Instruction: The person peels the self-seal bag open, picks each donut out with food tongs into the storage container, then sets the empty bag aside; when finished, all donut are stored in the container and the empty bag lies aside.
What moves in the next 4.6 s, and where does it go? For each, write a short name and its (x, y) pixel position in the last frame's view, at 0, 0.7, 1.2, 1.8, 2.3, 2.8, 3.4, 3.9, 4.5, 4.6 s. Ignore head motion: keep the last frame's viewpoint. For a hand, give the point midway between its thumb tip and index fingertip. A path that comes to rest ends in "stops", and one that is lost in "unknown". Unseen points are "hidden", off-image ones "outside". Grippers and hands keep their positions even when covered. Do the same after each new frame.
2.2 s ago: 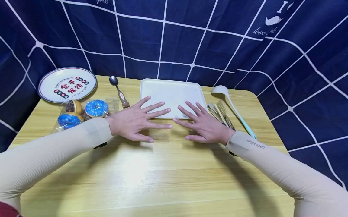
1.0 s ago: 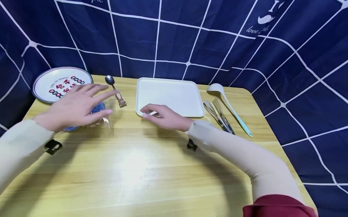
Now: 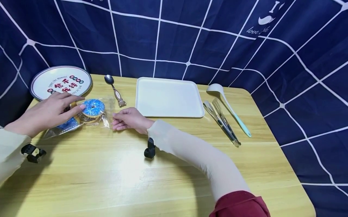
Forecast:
clear self-seal plastic bag: (83, 118) (89, 128) (105, 142) (141, 149) (151, 147) stops
blue frosted donut: (93, 108) (99, 119) (114, 131) (145, 138) (156, 138) stops
chocolate sprinkled donut: hidden hidden hidden (136, 146) (148, 145) stops
blue frosted donut: (67, 125) (72, 135) (87, 148) (121, 151) (132, 149) stops
left hand: (87, 104) (94, 116) (111, 129) (143, 134) (153, 133) (155, 124) (163, 131) (161, 132) stops
right hand: (116, 119) (124, 132) (140, 147) (169, 153) (181, 152) (179, 125) (174, 125) (179, 123) (183, 123) (181, 126)

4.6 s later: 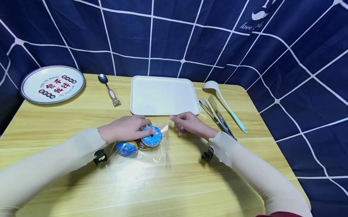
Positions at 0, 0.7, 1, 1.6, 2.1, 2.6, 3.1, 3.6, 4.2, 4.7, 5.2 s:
right hand: (177, 123) (172, 135) (175, 134) (181, 138) (177, 141) (178, 142) (184, 145) (177, 147) (178, 146) (182, 148) (178, 148)

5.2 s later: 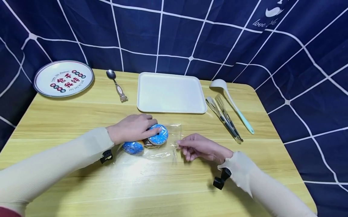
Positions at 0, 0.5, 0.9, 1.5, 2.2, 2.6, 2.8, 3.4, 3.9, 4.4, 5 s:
clear self-seal plastic bag: (148, 143) (148, 143) (147, 143) (149, 143) (150, 134) (150, 136) (151, 136) (151, 135) stops
blue frosted donut: (158, 135) (158, 135) (158, 135) (158, 134) (159, 126) stops
left hand: (160, 132) (160, 133) (160, 132) (161, 133) (162, 125) (161, 126) (161, 126) (161, 126) (160, 125) (149, 123) (146, 125)
right hand: (183, 147) (182, 154) (187, 153) (185, 152) (186, 146) (188, 150) (189, 148) (191, 147) (219, 118) (232, 115) (230, 120)

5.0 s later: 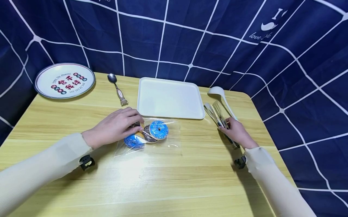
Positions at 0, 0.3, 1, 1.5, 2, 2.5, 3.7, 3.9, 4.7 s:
metal food tongs: (222, 124) (221, 123) (222, 113) (215, 121) (205, 134) (192, 134) (194, 131) (199, 132) (199, 129)
right hand: (228, 126) (227, 128) (231, 122) (224, 128) (214, 137) (204, 138) (205, 135) (209, 135) (209, 134)

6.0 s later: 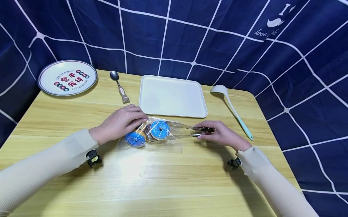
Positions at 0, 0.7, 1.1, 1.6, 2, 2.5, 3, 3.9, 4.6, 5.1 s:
metal food tongs: (187, 131) (197, 132) (205, 134) (220, 131) (214, 117) (187, 93) (175, 91) (179, 94) (200, 114) (208, 131)
blue frosted donut: (160, 130) (168, 130) (176, 132) (193, 126) (191, 107) (167, 83) (158, 82) stops
right hand: (201, 134) (209, 135) (219, 137) (233, 138) (226, 123) (199, 100) (188, 97) (191, 100) (214, 120) (221, 136)

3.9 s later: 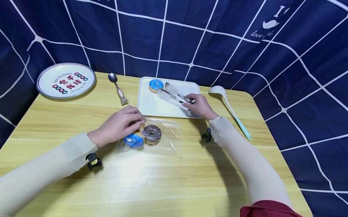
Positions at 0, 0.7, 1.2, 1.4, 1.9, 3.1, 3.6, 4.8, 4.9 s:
metal food tongs: (177, 95) (198, 115) (206, 131) (202, 133) (186, 134) (177, 131) (187, 132) (208, 113) (206, 110)
chocolate sprinkled donut: (152, 134) (152, 134) (152, 134) (152, 134) (152, 134) (149, 134) (158, 134) (184, 104) (184, 101)
right hand: (189, 101) (212, 121) (219, 136) (215, 137) (199, 136) (191, 134) (201, 135) (221, 120) (218, 117)

